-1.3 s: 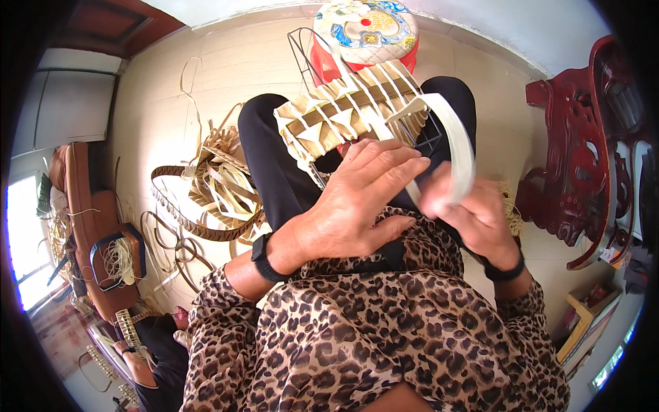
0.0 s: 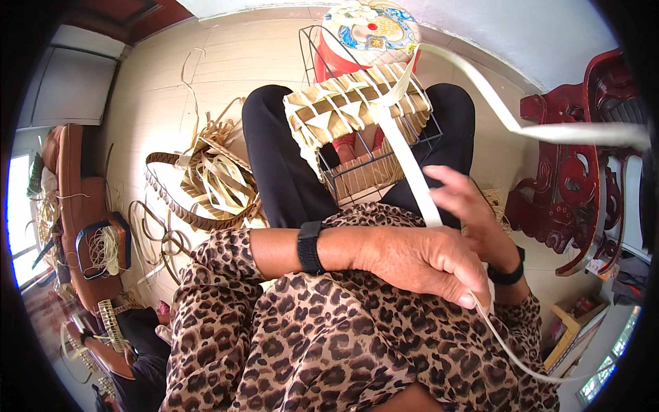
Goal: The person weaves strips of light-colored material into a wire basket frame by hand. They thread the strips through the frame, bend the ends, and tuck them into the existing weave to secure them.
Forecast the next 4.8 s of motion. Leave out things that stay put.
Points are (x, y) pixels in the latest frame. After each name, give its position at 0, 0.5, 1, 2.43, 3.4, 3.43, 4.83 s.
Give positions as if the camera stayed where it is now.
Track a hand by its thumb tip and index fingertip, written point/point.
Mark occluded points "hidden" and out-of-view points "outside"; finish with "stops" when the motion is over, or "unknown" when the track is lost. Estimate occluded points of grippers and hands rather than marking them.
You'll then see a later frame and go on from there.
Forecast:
partly woven wire basket: (360, 122) (368, 121) (366, 131) (367, 166) (415, 162) (412, 162) (377, 163)
long cream weaving strip: (414, 177) (474, 115) (395, 124) (407, 215) (490, 197) (486, 199) (398, 218)
left hand: (472, 302)/(481, 309) (361, 160)/(366, 160) (360, 98)/(369, 82) (360, 104)/(380, 81) (354, 159)/(356, 140) (355, 161)/(358, 141) (338, 141)/(351, 111)
right hand: (446, 237)/(437, 215) (539, 246)/(537, 241) (415, 127)/(407, 107) (442, 180)/(446, 149) (510, 166)/(497, 152) (506, 168)/(494, 152) (436, 189)/(439, 156)

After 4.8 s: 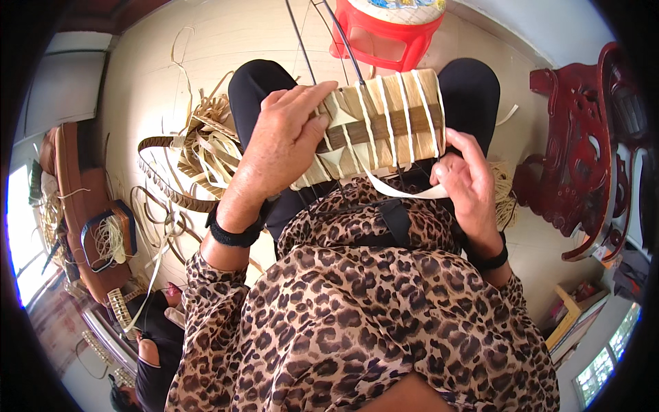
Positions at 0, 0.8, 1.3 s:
partly woven wire basket: (371, 131) (349, 119) (353, 120)
long cream weaving strip: (399, 193) (386, 179) (392, 202)
left hand: (327, 109)/(341, 75) (361, 159)/(379, 137) (367, 188)/(384, 172)
right hand: (441, 161)/(445, 124) (412, 183)/(415, 180) (402, 216)/(404, 209)

